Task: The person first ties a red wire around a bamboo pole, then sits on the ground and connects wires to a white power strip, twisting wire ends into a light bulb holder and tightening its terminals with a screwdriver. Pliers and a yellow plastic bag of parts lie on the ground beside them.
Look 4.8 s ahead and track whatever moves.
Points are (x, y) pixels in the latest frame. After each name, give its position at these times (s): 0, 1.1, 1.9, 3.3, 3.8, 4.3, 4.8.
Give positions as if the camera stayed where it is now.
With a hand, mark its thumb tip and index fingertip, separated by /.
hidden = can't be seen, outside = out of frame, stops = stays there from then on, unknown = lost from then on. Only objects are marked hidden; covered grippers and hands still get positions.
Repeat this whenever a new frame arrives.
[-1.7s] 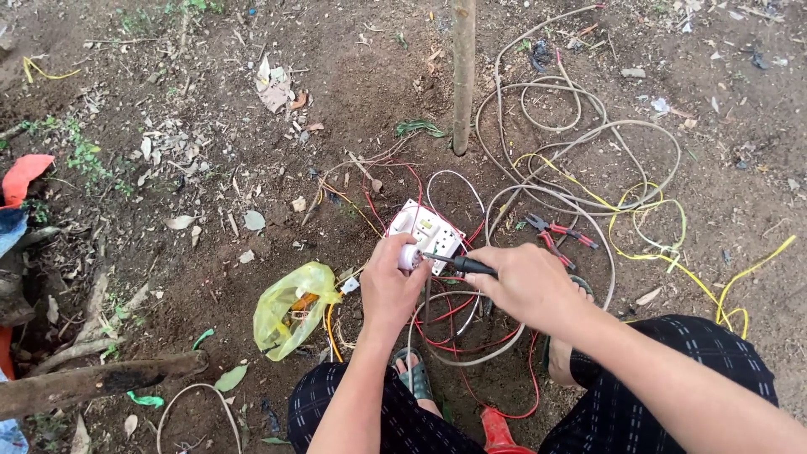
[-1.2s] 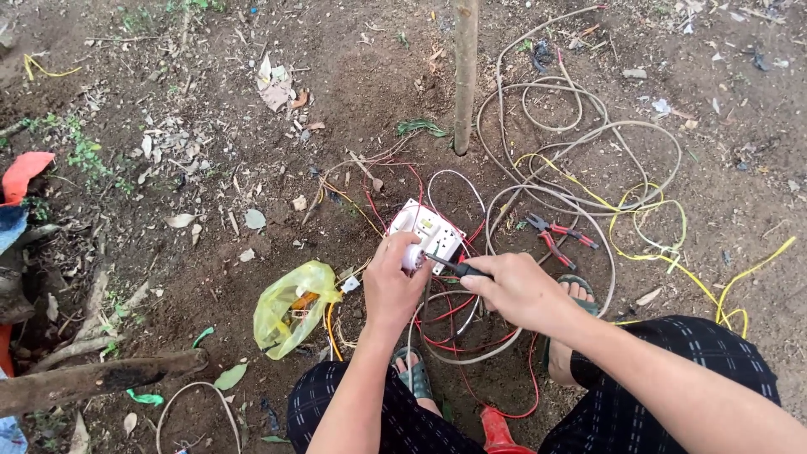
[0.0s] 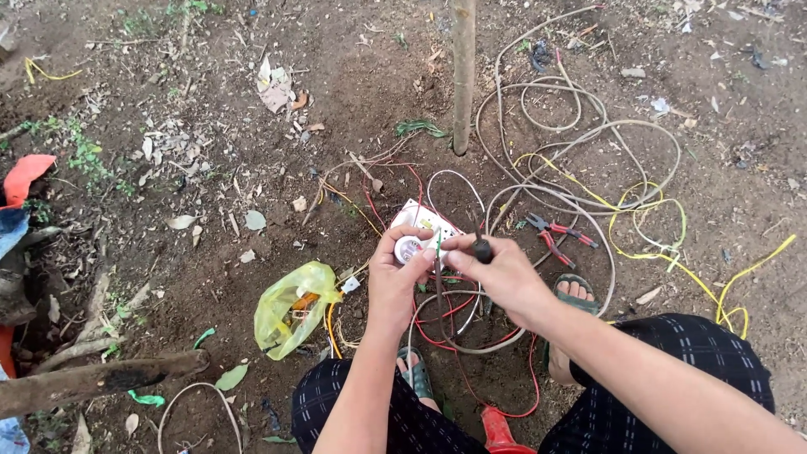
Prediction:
black-handled screwdriver: (483, 250) (483, 259) (494, 255) (460, 262) (458, 265) (470, 257) (476, 259)
white light bulb holder: (409, 250) (430, 281) (427, 269) (428, 272) (428, 272) (428, 267) (436, 276)
long grey electrical cable: (464, 349) (501, 326) (500, 327) (483, 353) (484, 356) (483, 353) (497, 354)
left hand: (432, 251)/(416, 235) (436, 260)/(436, 240) (447, 293)/(438, 248) (441, 297)/(441, 258) (443, 297)/(440, 256) (446, 286)/(439, 246) (447, 279)/(443, 263)
right hand: (451, 257)/(449, 247) (450, 270)/(444, 268) (460, 265)/(454, 268) (460, 289)/(458, 294) (457, 280)/(466, 295) (459, 277)/(455, 289) (458, 276)/(458, 280)

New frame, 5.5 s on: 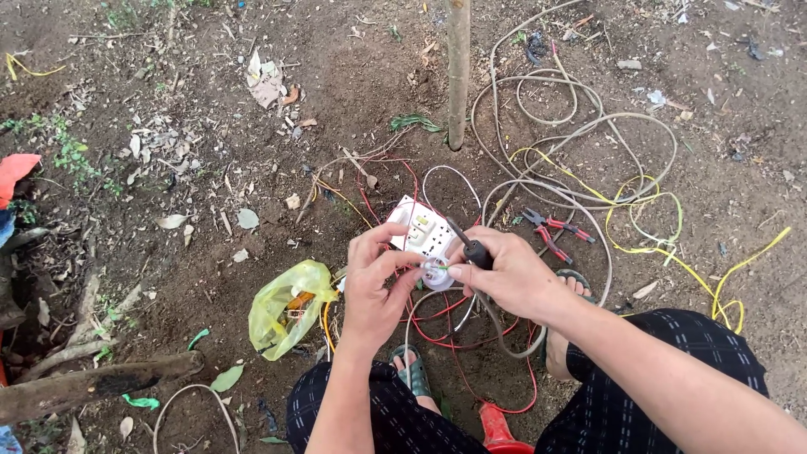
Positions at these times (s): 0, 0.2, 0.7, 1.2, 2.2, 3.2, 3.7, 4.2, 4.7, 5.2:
black-handled screwdriver: (475, 251) (473, 250) (460, 263) (468, 254) (477, 251) (471, 248) (466, 252) (479, 242) (474, 246) (474, 247)
long grey electrical cable: (503, 346) (501, 346) (496, 346) (488, 346) (495, 345) (479, 349) (484, 348) (479, 345) (472, 348) (468, 350)
left hand: (429, 268)/(429, 263) (435, 274)/(432, 269) (434, 268)/(429, 272) (428, 266)/(425, 265) (441, 290)/(436, 249) (446, 286)/(439, 245) (435, 270)/(435, 270) (448, 286)/(431, 232) (446, 283)/(448, 249) (449, 281)/(453, 251)

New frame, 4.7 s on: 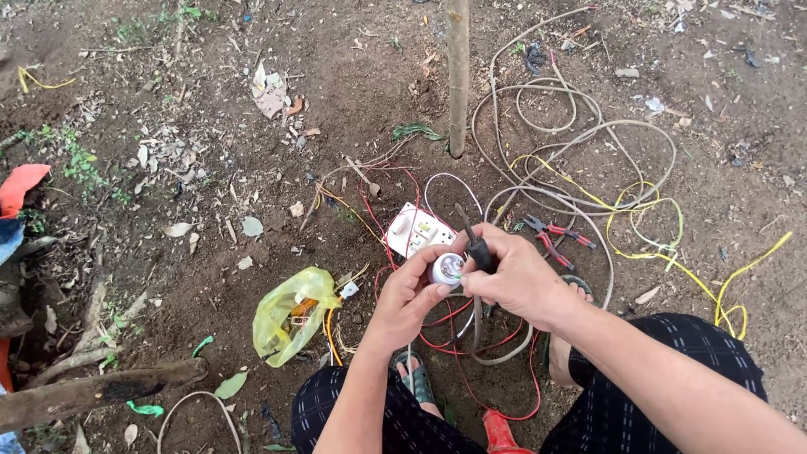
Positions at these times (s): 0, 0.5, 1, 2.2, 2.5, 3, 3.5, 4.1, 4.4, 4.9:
black-handled screwdriver: (478, 251) (478, 252) (478, 250) (477, 253) (473, 259) (462, 261) (468, 265) (473, 264) (475, 267) (469, 271)
white light bulb holder: (448, 270) (452, 269) (451, 268) (448, 262) (448, 272) (428, 265) (439, 274) (432, 270) (440, 263) (433, 256)
long grey electrical cable: (475, 353) (472, 355) (474, 355) (474, 353) (475, 352) (458, 349) (468, 353) (470, 349) (466, 350) (459, 347)
left hand: (450, 287)/(452, 254) (453, 286)/(457, 256) (453, 284)/(454, 253) (447, 277)/(445, 265) (446, 277)/(443, 276) (427, 272)/(428, 274) (437, 278)/(436, 271) (428, 272)/(431, 272) stops
right hand: (467, 284)/(465, 283) (471, 284)/(470, 284) (470, 281)/(469, 284) (464, 274)/(466, 276) (459, 281)/(461, 282) (438, 281)/(441, 284) (448, 284)/(454, 289) (444, 279)/(448, 285) (446, 280)/(454, 279) (441, 276)/(447, 274)

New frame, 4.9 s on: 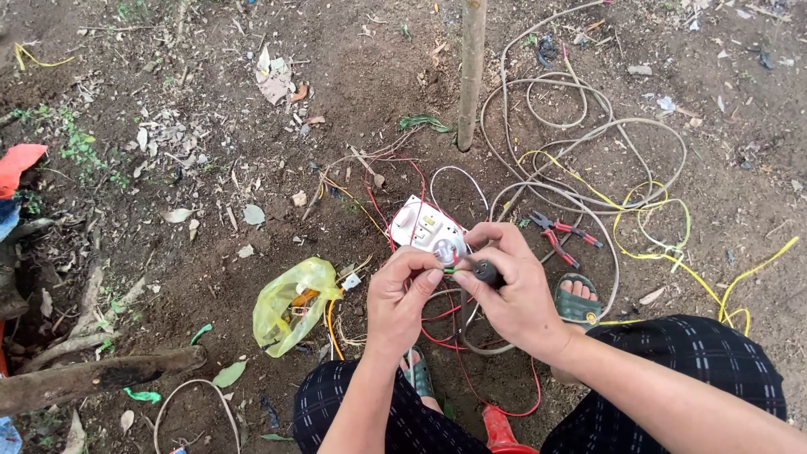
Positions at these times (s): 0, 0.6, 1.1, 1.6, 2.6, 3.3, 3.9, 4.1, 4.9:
black-handled screwdriver: (483, 270) (489, 265) (482, 273) (491, 271) (489, 284) (504, 265) (497, 267) stops
white light bulb holder: (446, 252) (441, 279) (442, 284) (450, 270) (444, 288) (450, 276) stops
long grey electrical cable: (469, 346) (479, 354) (477, 359) (472, 355) (472, 363) (481, 358) stops
left hand: (441, 270)/(443, 273) (433, 277)/(441, 274) (447, 285)/(446, 283) (437, 275)/(441, 272) (447, 288)/(446, 291) (463, 298)/(460, 258) (468, 300)/(465, 262) stops
right hand: (453, 274)/(459, 271) (462, 286)/(465, 294) (455, 291)/(459, 301) (455, 289)/(462, 288) (455, 301)/(460, 309) (467, 291)/(474, 292) (479, 296)/(479, 296) stops

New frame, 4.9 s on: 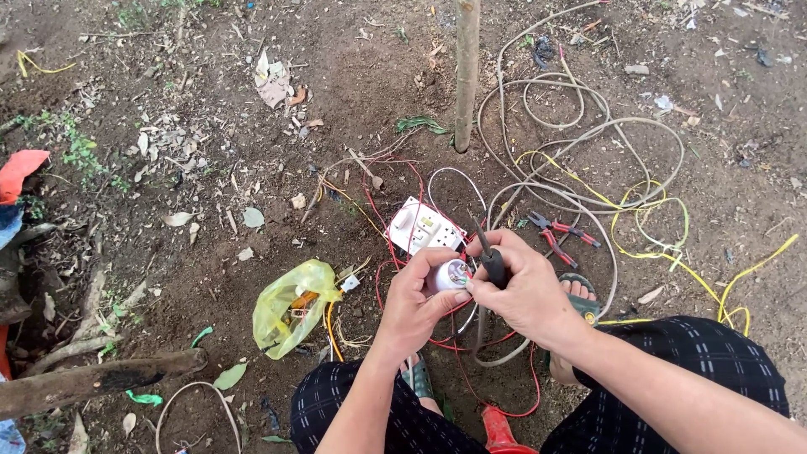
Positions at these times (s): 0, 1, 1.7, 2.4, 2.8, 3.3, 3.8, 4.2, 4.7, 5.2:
black-handled screwdriver: (492, 262) (485, 278) (484, 278) (479, 273) (485, 280) (487, 274) (479, 277) (480, 271) (479, 277) (465, 282)
left hand: (470, 297)/(458, 261) (467, 300)/(456, 261) (456, 292)/(456, 282) (450, 277)/(447, 280) (451, 277)/(451, 303) (462, 285)/(460, 280) (451, 282)/(450, 294) (431, 276)/(442, 292) (451, 286)/(450, 289) (437, 287)/(443, 308)
right hand: (474, 287)/(475, 288) (467, 291)/(467, 292) (460, 294)/(460, 294) (459, 291)/(461, 291) (465, 296)/(473, 291) (470, 296)/(476, 292) (467, 288)/(479, 282) (463, 290)/(471, 285) (463, 293)/(470, 290) (465, 288)/(461, 283)

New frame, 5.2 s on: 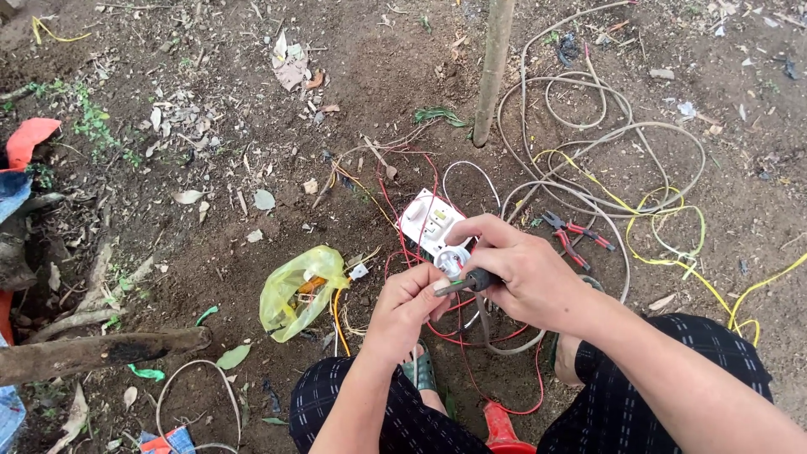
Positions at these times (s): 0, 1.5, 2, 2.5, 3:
black-handled screwdriver: (474, 280) (480, 261) (478, 267) (466, 274) (468, 275)
long grey electrical cable: (489, 346) (478, 346) (480, 347) (480, 349) (473, 349)
left hand: (446, 282)/(450, 304) (448, 282)/(446, 267) (451, 285)/(447, 295) (439, 279)/(442, 289) (446, 278)/(449, 297)

